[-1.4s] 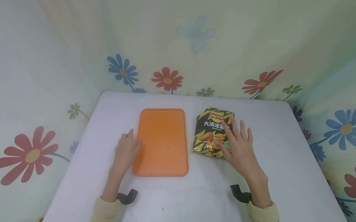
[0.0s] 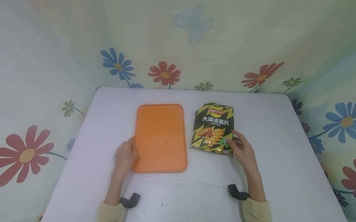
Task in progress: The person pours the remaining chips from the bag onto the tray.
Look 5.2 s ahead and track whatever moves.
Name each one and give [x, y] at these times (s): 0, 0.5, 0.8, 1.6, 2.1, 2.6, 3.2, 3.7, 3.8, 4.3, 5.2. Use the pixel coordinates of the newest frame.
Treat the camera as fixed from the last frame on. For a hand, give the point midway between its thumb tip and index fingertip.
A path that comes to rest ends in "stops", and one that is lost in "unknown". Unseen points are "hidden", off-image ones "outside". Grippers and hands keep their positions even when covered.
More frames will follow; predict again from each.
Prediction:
black and yellow chip bag: [213, 128] [213, 129] [214, 128] [219, 123] [211, 116] [187, 123] [173, 131] [174, 132] [176, 133] stops
right hand: [238, 134] [235, 137] [233, 139] [236, 137] [232, 134] [213, 135] [199, 137] [196, 137] [197, 137] [198, 135] [198, 134]

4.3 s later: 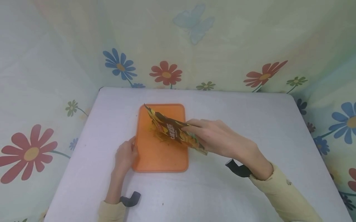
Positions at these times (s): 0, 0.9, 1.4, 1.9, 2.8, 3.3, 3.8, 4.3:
black and yellow chip bag: [174, 129] [176, 130] [177, 127] [180, 126] [184, 127] [197, 125] [217, 127] [245, 123]
right hand: [198, 135] [199, 134] [201, 131] [203, 129] [209, 131] [221, 133] [239, 136] [263, 133]

